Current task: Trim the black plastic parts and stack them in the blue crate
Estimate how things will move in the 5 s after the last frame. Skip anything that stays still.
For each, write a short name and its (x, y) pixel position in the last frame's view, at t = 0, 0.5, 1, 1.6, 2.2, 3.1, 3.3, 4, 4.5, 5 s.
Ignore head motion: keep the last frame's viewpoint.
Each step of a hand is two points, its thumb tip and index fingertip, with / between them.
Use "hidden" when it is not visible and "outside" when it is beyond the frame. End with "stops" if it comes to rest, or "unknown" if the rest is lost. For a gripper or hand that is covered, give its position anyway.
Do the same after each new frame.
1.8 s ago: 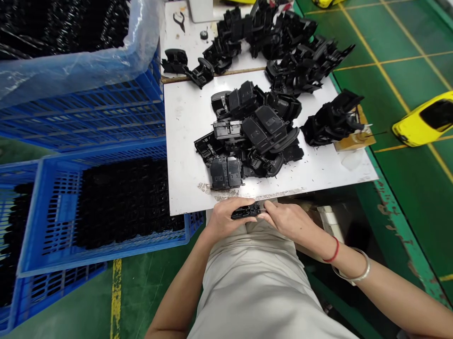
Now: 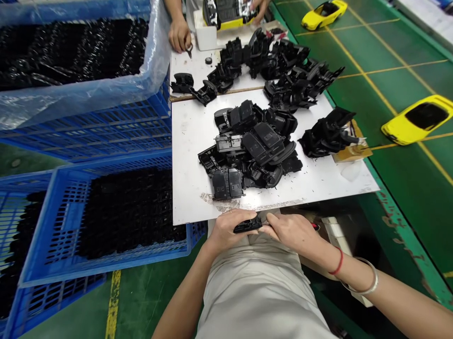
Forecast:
black plastic toy car interior part: (248, 225) (247, 224) (248, 225) (249, 224) (249, 224) (249, 223) (248, 223) (253, 230) (261, 249) (244, 228)
red-handled utility knife: (265, 219) (263, 219) (265, 222) (271, 226) (270, 225) (268, 225) (266, 226) (274, 232) (286, 242) (281, 238)
left hand: (259, 234)/(258, 216) (259, 233)/(257, 215) (260, 234)/(258, 216) (260, 233)/(258, 216) (260, 233)/(258, 216) (259, 233)/(258, 215) (259, 232)/(258, 215) (258, 232)/(256, 217) (264, 262)/(257, 217) (256, 238)/(247, 220)
right hand: (260, 226)/(272, 225) (261, 225)/(271, 225) (265, 226)/(273, 233) (273, 228)/(279, 234) (272, 228)/(277, 231) (271, 227)/(276, 230) (273, 225)/(274, 230) (263, 233)/(261, 224) (266, 240)/(259, 232) (267, 216)/(265, 223)

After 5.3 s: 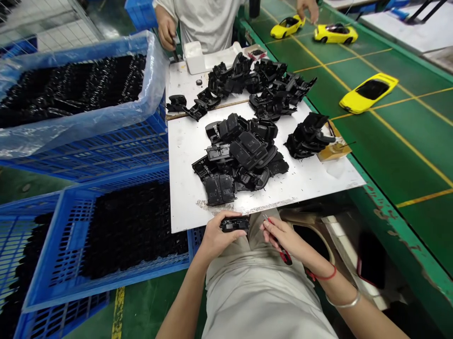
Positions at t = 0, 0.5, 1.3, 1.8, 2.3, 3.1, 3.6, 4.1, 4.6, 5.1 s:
red-handled utility knife: (277, 244) (259, 223) (259, 222) (256, 222) (255, 222) (255, 222) (255, 222) (254, 222) (254, 221) (260, 223)

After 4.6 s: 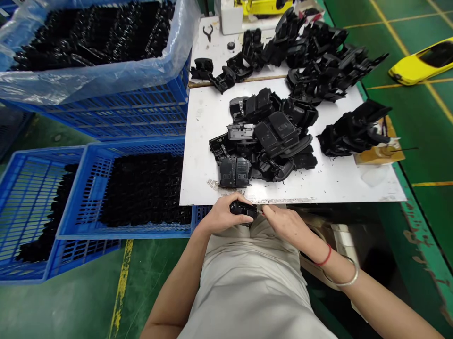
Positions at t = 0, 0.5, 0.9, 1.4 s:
right hand: (268, 212)/(266, 217) (267, 218)/(274, 223) stops

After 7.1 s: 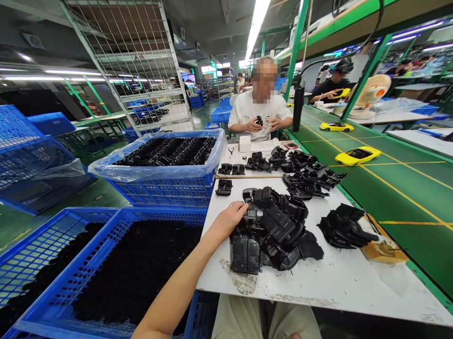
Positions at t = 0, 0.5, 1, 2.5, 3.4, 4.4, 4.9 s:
black plastic toy car interior part: (251, 213) (234, 237) (282, 297) (260, 302) stops
red-handled utility knife: hidden hidden (323, 335) (293, 302) (290, 308) (287, 308) (286, 310)
left hand: (237, 214)/(250, 207) (234, 254)/(231, 233) (280, 334)/(271, 287) (272, 315)/(267, 293) (273, 312)/(271, 291) (274, 315)/(272, 293) (276, 316)/(273, 294)

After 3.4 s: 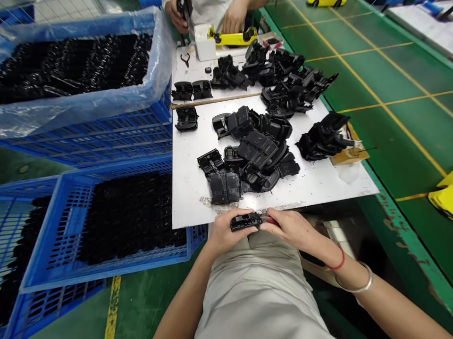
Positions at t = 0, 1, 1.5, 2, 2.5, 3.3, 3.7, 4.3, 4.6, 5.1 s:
left hand: (255, 227)/(253, 212) (257, 229)/(254, 213) (258, 229)/(255, 214) (257, 229)/(254, 214) (258, 231)/(255, 215) (259, 235)/(258, 221) stops
right hand: (261, 225)/(271, 226) (261, 225)/(269, 225) (261, 226)/(268, 223) (261, 226)/(268, 223) (262, 226)/(271, 224) (261, 229)/(273, 227) (261, 228)/(271, 225) (263, 227)/(272, 231) (272, 224)/(281, 231) (270, 229)/(277, 233)

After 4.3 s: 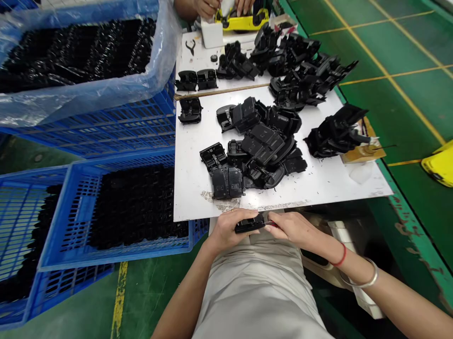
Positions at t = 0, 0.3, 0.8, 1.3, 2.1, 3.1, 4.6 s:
black plastic toy car interior part: (250, 224) (250, 224) (249, 225) (249, 222) (260, 232) (243, 218) (243, 221)
red-handled utility knife: (270, 221) (280, 219) (272, 224) (270, 224) (282, 241) (285, 245) (262, 220)
left hand: (261, 233)/(260, 216) (260, 233)/(260, 218) (259, 234)/(259, 217) (260, 232)/(258, 215) (271, 258)/(257, 216) (254, 225)/(248, 210) (252, 228)/(249, 217)
right hand: (264, 225)/(273, 229) (275, 222)/(284, 230) (272, 227)/(279, 232) (269, 225)/(276, 230) (264, 226)/(260, 221) (269, 218)/(267, 229) (272, 221)/(268, 226)

